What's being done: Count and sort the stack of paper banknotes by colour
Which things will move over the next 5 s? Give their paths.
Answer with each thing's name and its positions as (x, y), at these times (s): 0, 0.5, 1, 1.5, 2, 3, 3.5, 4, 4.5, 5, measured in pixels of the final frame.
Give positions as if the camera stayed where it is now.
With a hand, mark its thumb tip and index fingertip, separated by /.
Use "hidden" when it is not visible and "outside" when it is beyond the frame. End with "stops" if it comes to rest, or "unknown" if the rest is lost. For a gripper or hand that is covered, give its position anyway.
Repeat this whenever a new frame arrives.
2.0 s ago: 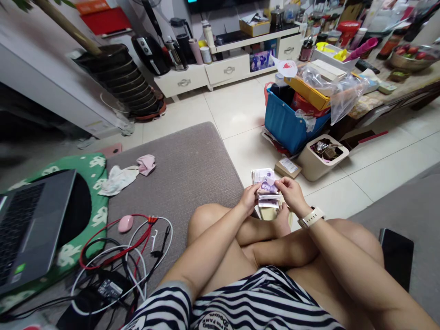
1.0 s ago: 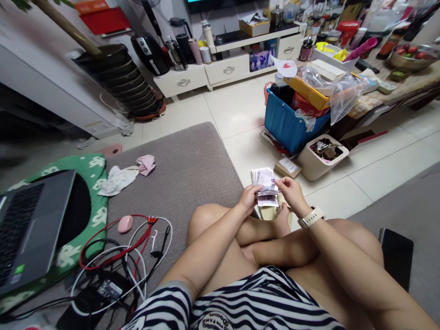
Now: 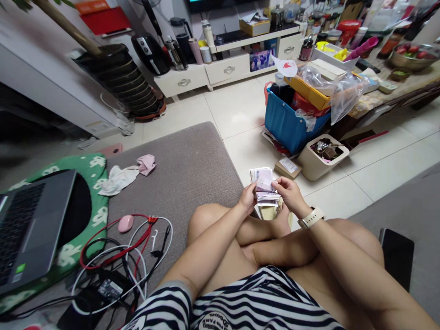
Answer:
left hand: (259, 180)/(263, 183) (261, 181)/(264, 184) (264, 187)/(264, 186) (258, 181)/(263, 183) (260, 182)/(263, 184) (258, 182)/(262, 183) (260, 184)/(262, 184) (263, 187)/(265, 185) (259, 180)/(264, 181) (259, 181)/(263, 184)

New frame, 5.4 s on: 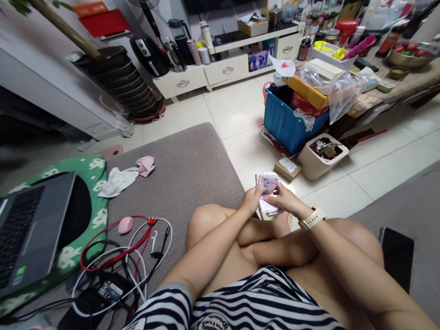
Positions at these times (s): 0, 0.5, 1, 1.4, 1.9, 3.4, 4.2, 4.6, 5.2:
left hand: (265, 188)/(267, 189) (267, 191)/(269, 195) (263, 188)/(264, 186) (262, 184)/(264, 186) (257, 182)/(261, 184) (258, 181)/(262, 184) (261, 184)/(263, 185) (263, 185)/(265, 187) (257, 182)/(261, 183)
right hand: (265, 198)/(266, 185) (262, 199)/(276, 185) (266, 189)/(273, 184) (270, 184)/(275, 189) (268, 186)/(271, 187) (269, 185)/(270, 186) (271, 182)/(275, 189) (271, 182)/(277, 189) (270, 184)/(270, 186)

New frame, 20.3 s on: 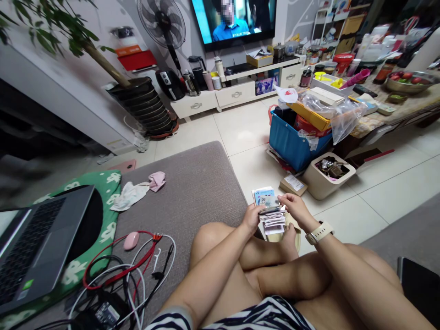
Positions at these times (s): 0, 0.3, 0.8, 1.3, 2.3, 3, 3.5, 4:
left hand: (267, 205)/(269, 201) (267, 206)/(270, 202) (260, 199)/(265, 200) (263, 200)/(266, 201) (264, 201)/(267, 203) (262, 199)/(267, 201) (263, 201)/(266, 202) (267, 205)/(269, 203)

